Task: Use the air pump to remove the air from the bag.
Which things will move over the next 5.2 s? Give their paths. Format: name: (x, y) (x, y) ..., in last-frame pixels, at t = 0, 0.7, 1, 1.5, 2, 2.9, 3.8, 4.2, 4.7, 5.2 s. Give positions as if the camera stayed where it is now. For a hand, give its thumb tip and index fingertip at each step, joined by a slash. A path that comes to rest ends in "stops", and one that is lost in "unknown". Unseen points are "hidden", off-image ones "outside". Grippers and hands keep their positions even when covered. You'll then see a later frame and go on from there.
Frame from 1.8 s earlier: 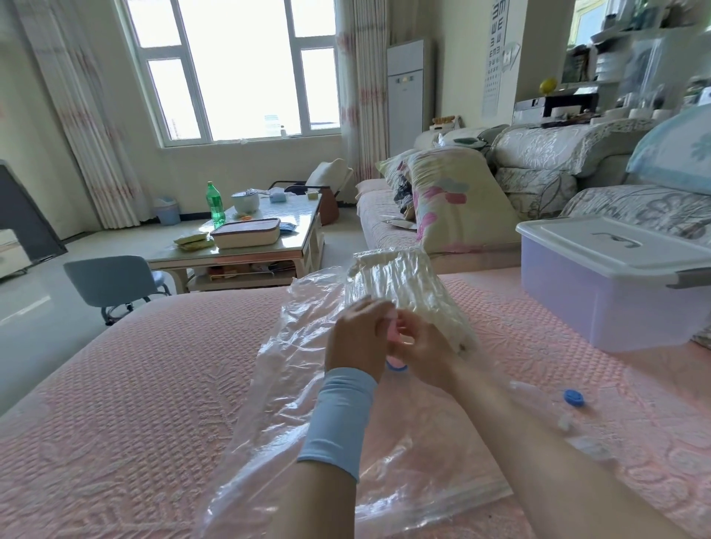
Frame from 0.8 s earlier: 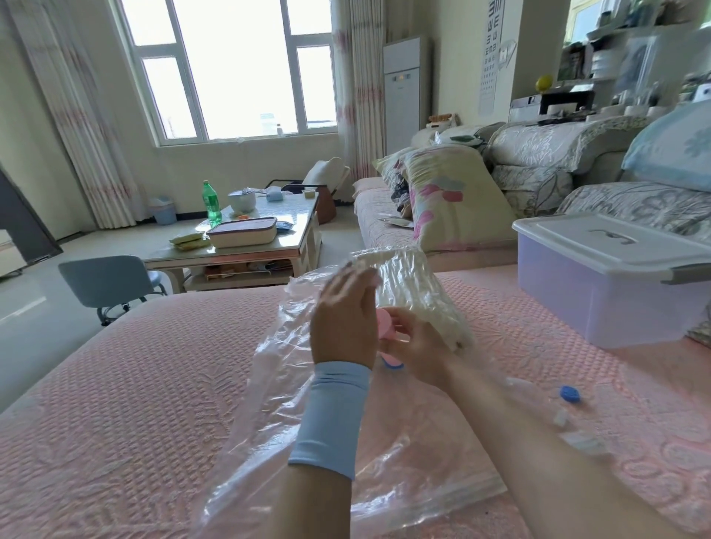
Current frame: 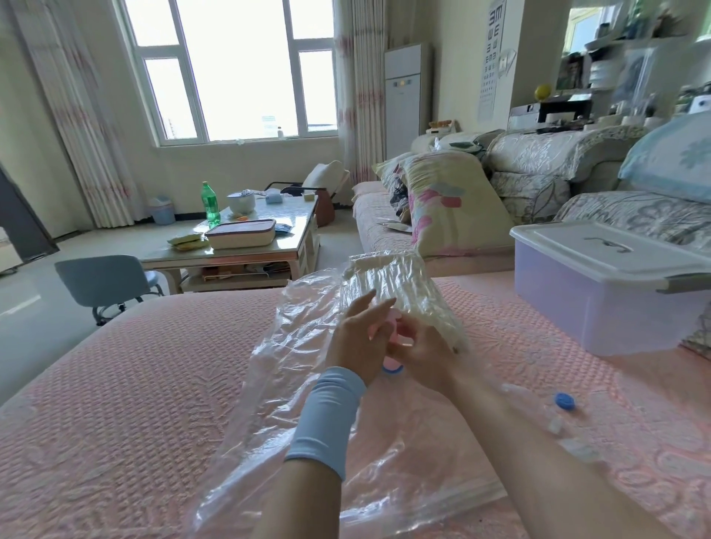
pink hand air pump: (391, 336) (401, 330) (409, 326) (408, 323) (407, 324) (402, 331) (399, 338) (402, 334) stops
left hand: (384, 327)/(392, 297) (422, 341)/(415, 313) (425, 345)/(414, 306) (424, 345)/(410, 309) (422, 346)/(411, 311) (420, 346)/(411, 311) (418, 348)/(412, 314) stops
right hand: (375, 343)/(374, 323) (402, 320)/(395, 302) (439, 247)/(416, 229) (435, 264)/(410, 249) (438, 255)/(414, 239) (415, 307)/(393, 288) (411, 326)/(392, 307) (417, 312)/(397, 292) (416, 310)/(395, 287) (421, 294)/(401, 272)

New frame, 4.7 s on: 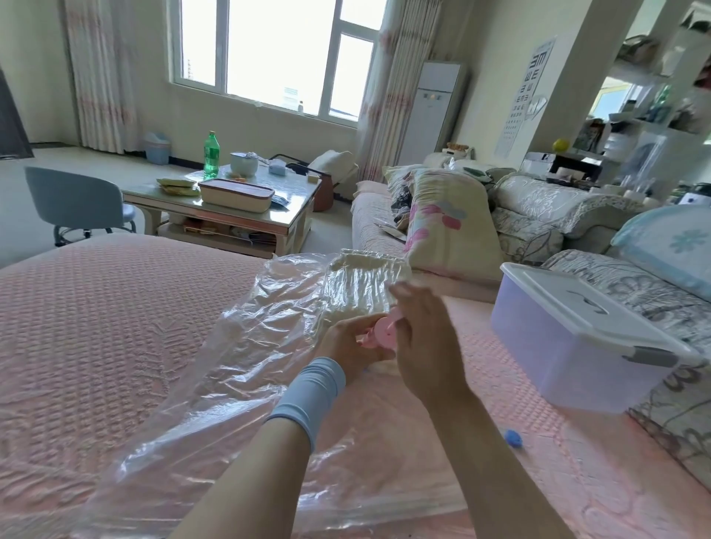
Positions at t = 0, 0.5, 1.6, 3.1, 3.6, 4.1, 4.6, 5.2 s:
pink hand air pump: (383, 332) (386, 333) (391, 338) (394, 368) (393, 367) (382, 365) (388, 361) (390, 362)
left hand: (394, 357)/(395, 319) (395, 356)/(394, 319) (388, 357)/(394, 334) (406, 389)/(401, 352) (399, 384)/(396, 348) stops
right hand: (405, 313)/(390, 285) (416, 299)/(401, 272) (371, 349)/(388, 329) (422, 320)/(405, 293) (437, 297)/(422, 271) (419, 284)/(402, 254) (439, 272)/(419, 247) (435, 281)/(416, 253)

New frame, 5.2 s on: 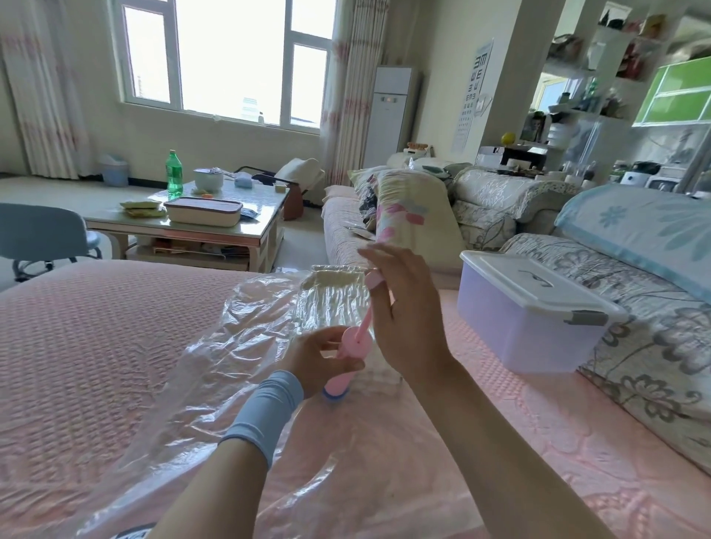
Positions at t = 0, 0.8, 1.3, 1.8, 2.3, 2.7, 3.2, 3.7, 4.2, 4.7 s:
pink hand air pump: (354, 346) (345, 352) (341, 352) (341, 355) (340, 358) (346, 350) (352, 348) (355, 348) (341, 351) (328, 346)
left hand: (364, 367)/(360, 337) (359, 365)/(355, 337) (357, 363)/(356, 341) (359, 363)/(354, 346) (358, 362)/(350, 346) (362, 363)/(356, 337) (365, 369)/(358, 336) (364, 370)/(356, 335) (319, 317)/(334, 305) (326, 278)/(327, 281)
right hand: (381, 272)/(364, 251) (358, 301)/(343, 288) (352, 316)/(337, 307) (348, 327)/(337, 320) (349, 335)/(334, 324) (362, 300)/(349, 283) (377, 282)/(361, 266) (390, 264)/(374, 249) (338, 352)/(358, 273) (309, 346)/(318, 328)

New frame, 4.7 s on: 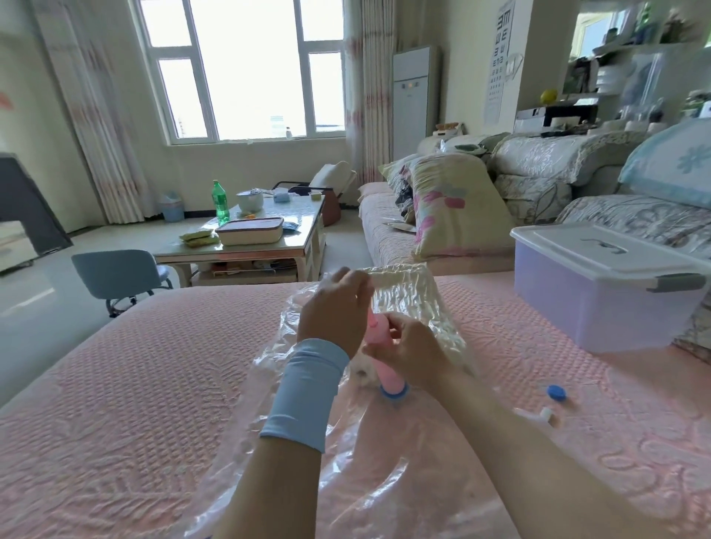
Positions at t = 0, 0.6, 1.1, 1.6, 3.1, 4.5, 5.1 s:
left hand: (369, 279)/(370, 283) (362, 283)/(373, 279) (359, 286)/(366, 290) (366, 300)/(371, 307) (330, 246)/(340, 241) (368, 310)/(377, 316) (367, 318)/(376, 321)

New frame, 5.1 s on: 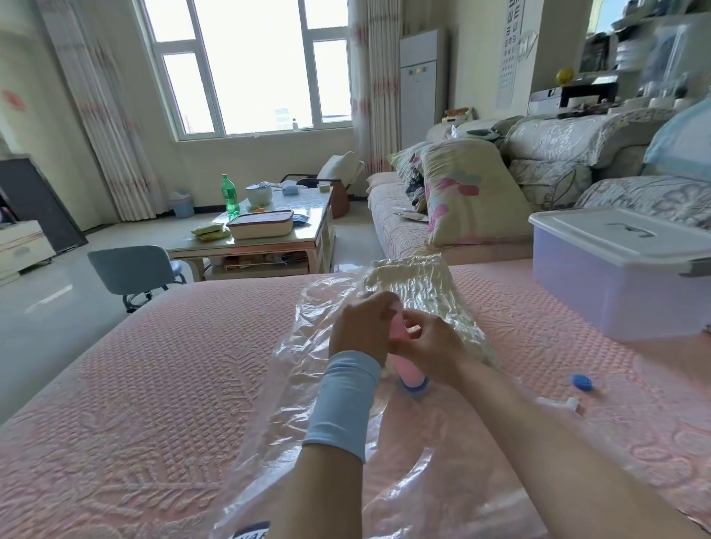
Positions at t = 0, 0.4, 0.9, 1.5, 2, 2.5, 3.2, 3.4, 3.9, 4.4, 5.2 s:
pink hand air pump: (402, 346) (391, 336) (391, 334) (394, 334) (396, 339) (398, 347) (395, 343) (389, 334) (396, 337) (401, 343) (398, 336)
left hand: (388, 308)/(398, 311) (349, 233)/(357, 228) (343, 228)/(349, 229) (352, 231)/(357, 234) (379, 270)/(383, 275) (384, 303)/(394, 311) (382, 286)/(387, 296) (347, 228)/(353, 227) (372, 257)/(378, 260) (388, 302)/(395, 307) (379, 263)/(384, 269)

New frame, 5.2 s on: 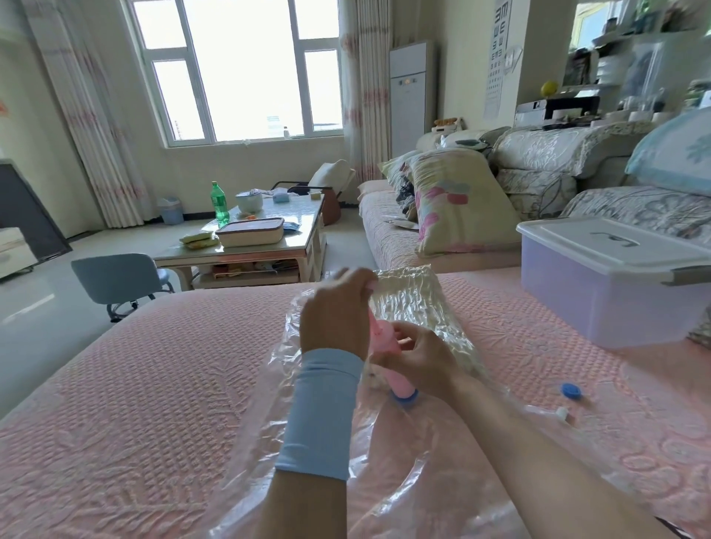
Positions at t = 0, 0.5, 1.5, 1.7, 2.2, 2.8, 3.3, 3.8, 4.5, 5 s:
pink hand air pump: (388, 349) (392, 360) (382, 346) (381, 349) (381, 347) (385, 352) (391, 362) (384, 353) (382, 352) (400, 357)
left hand: (368, 275)/(373, 281) (377, 319)/(385, 323) (342, 238)/(349, 242) (351, 250)/(358, 250) (340, 235)/(346, 238) (362, 266)/(366, 273) (376, 312)/(383, 315) (362, 269)/(367, 273) (358, 251)/(364, 254) (393, 348)/(385, 304)
right hand: (368, 357)/(374, 332) (368, 356)/(373, 339) (365, 360)/(370, 332) (365, 361)/(369, 334) (367, 362)/(370, 333) (368, 359)/(372, 334) (370, 349)/(372, 339) (365, 361)/(369, 336) (363, 362)/(367, 334) (382, 346)/(382, 323)

